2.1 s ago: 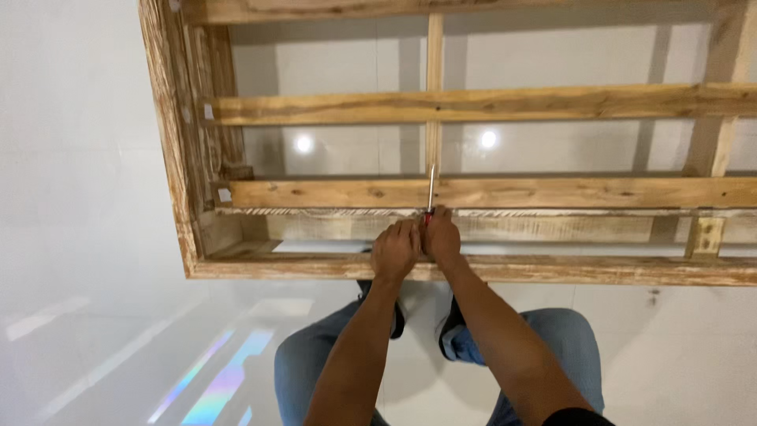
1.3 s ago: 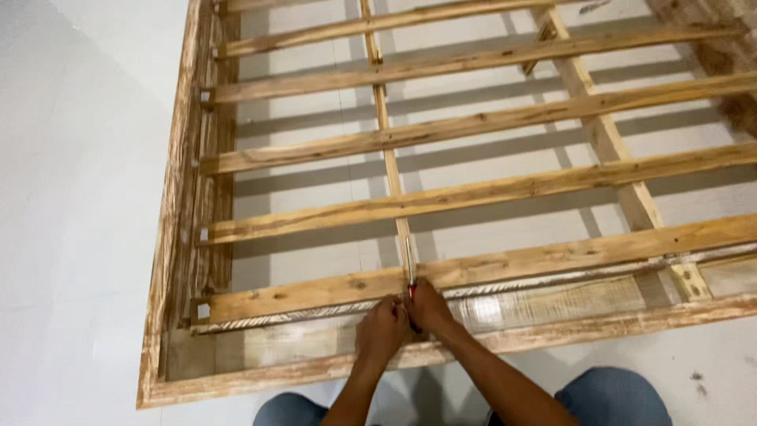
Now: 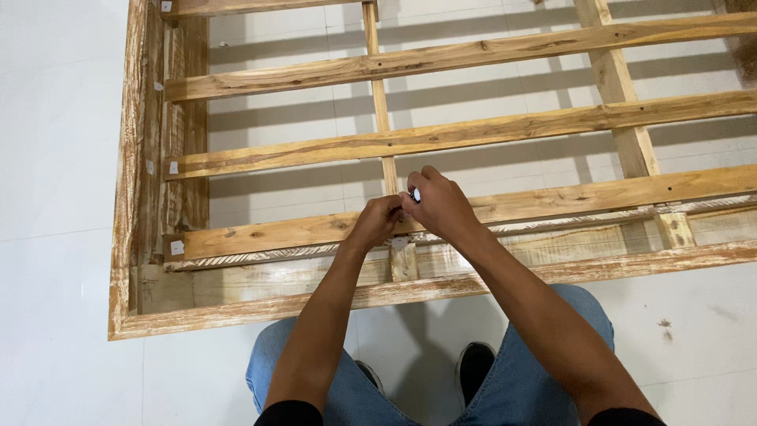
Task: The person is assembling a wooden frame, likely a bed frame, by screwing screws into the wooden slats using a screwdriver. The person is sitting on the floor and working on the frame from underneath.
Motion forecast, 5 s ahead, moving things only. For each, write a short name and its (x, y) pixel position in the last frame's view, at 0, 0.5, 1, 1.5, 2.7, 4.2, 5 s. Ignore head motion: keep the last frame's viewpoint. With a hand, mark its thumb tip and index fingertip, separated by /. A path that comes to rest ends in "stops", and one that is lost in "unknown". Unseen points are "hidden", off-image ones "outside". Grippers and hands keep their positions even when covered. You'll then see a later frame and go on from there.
screwdriver with stars-and-stripes handle: (413, 198) (399, 212) (403, 217) (403, 199) (402, 204) (398, 206) (407, 207)
left hand: (403, 211)/(406, 214) (399, 213)/(403, 215) (402, 223)/(400, 221) (414, 221)/(412, 213) (405, 219)/(404, 212) (393, 227)/(393, 216) (399, 223)/(402, 215)
right hand: (403, 193)/(412, 190) (401, 212)/(403, 202) (413, 223)/(399, 216) (391, 222)/(407, 196) (398, 225)/(398, 208) (400, 213)/(408, 184) (407, 215)/(403, 201)

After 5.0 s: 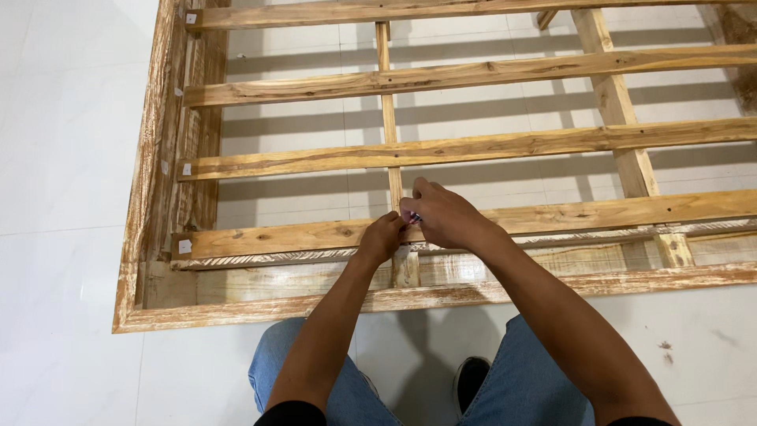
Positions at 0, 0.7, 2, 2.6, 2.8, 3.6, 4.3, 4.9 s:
screwdriver with stars-and-stripes handle: (413, 218) (414, 220) (418, 223) (415, 222) (412, 226) (423, 205) (453, 226) (460, 218)
left hand: (404, 233)/(407, 226) (406, 235)/(406, 228) (406, 233)/(406, 226) (405, 237)/(407, 231) (405, 238)/(405, 233) (407, 228)/(410, 224) (404, 220)/(414, 217) (380, 205)/(388, 200)
right hand: (412, 224)/(409, 210) (416, 228)/(408, 210) (423, 230)/(415, 220) (412, 224)/(422, 206) (425, 221)/(416, 216) (423, 203)/(423, 188) (456, 234)/(441, 222) (464, 225)/(449, 218)

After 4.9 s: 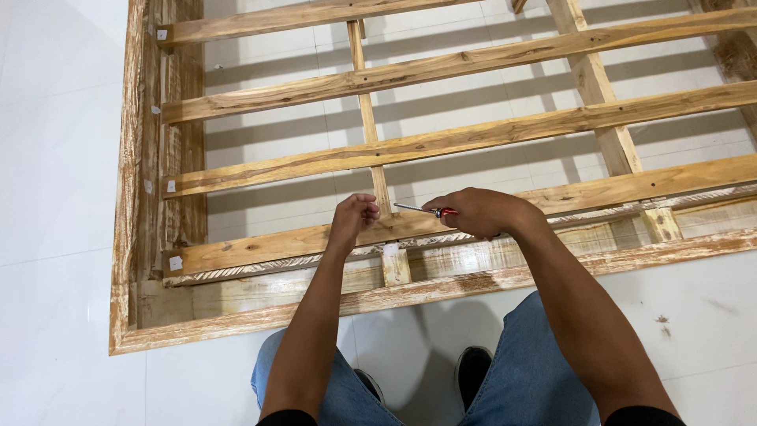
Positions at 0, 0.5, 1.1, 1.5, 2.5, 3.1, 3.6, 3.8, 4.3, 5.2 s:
screwdriver with stars-and-stripes handle: (441, 212) (439, 215) (438, 216) (440, 214) (443, 218) (445, 215) (626, 171) (751, 138) (735, 141) (647, 141)
left hand: (366, 204)/(374, 198) (367, 228)/(367, 225) (368, 229)/(367, 228) (375, 207)/(382, 211) (372, 232)/(374, 223) (396, 206)/(403, 207) (493, 157)/(505, 131) (596, 132)/(602, 104) (644, 163)/(647, 159) (617, 180)/(617, 176)
right hand: (446, 218)/(431, 212) (443, 221)/(430, 215) (442, 221)/(429, 217) (445, 221)/(431, 216) (447, 224)/(433, 218) (446, 223)/(432, 216) (620, 174)/(589, 149) outside/(719, 121) (747, 155)/(714, 149) (685, 140)/(684, 138)

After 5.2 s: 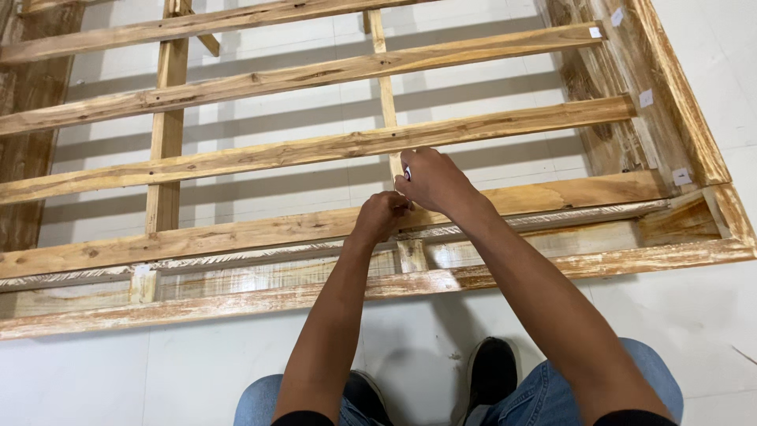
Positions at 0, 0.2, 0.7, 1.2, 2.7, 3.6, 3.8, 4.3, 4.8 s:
screwdriver with stars-and-stripes handle: (407, 176) (406, 183) (399, 191) (406, 188) (404, 193) (410, 189) (406, 190) (412, 186) (411, 185)
left hand: (408, 213)/(411, 209) (405, 212)/(412, 207) (402, 210)/(404, 207) (405, 214)/(407, 208) (419, 197)/(401, 190) (426, 196)/(414, 190) (421, 206)/(406, 195) (419, 208)/(412, 200) (421, 206)/(414, 199)
right hand: (398, 179)/(409, 177) (396, 180)/(410, 171) (394, 188)/(403, 169) (402, 198)/(403, 181) (399, 199)/(397, 194) (403, 195)/(409, 180) (406, 209)/(402, 203) (415, 202)/(406, 193) (406, 203)/(404, 181)

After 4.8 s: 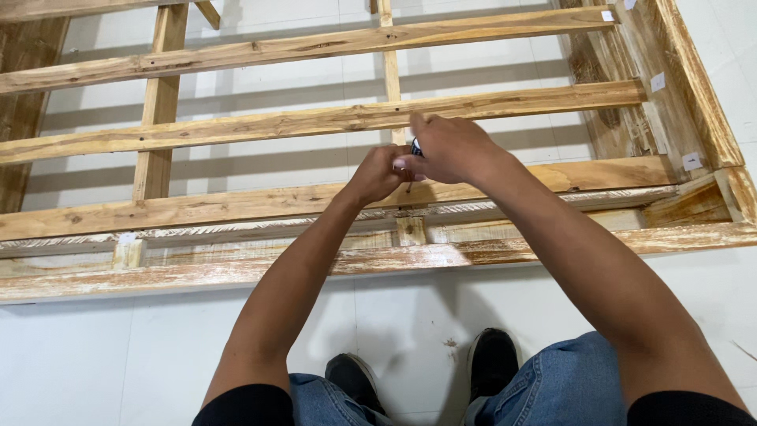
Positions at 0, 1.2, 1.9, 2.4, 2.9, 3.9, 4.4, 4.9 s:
right hand: (409, 168)/(407, 146) (414, 172)/(404, 164) (412, 158)/(412, 134) (412, 170)/(409, 152) (409, 147)/(414, 130) (404, 157)/(421, 137) (408, 157)/(410, 137) (418, 171)/(407, 153)

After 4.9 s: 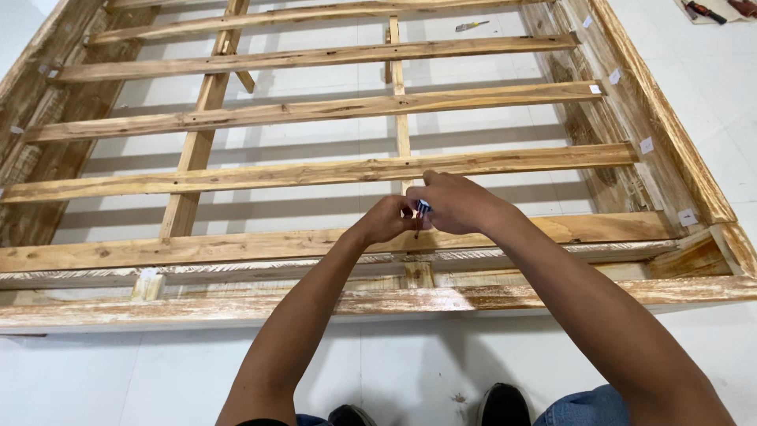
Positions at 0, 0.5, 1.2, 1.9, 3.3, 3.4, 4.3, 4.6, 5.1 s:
screwdriver with stars-and-stripes handle: (420, 209) (417, 216) (422, 211) (419, 218) (421, 214) (421, 216) (452, 145) (451, 137) (472, 119)
left hand: (431, 228)/(418, 222) (431, 230)/(423, 224) (413, 240)/(418, 236) (419, 245)/(417, 240) (415, 242)/(416, 235) (413, 238)/(413, 235) (405, 185)/(406, 188) (405, 180)/(407, 185) (384, 168)/(394, 170)
right hand: (424, 221)/(415, 205) (414, 215)/(424, 192) (421, 221)/(415, 203) (426, 218)/(417, 218) (426, 217)/(412, 206) (421, 215)/(422, 183) (466, 121)/(477, 113) (456, 111)/(477, 110) (458, 115)/(461, 112)

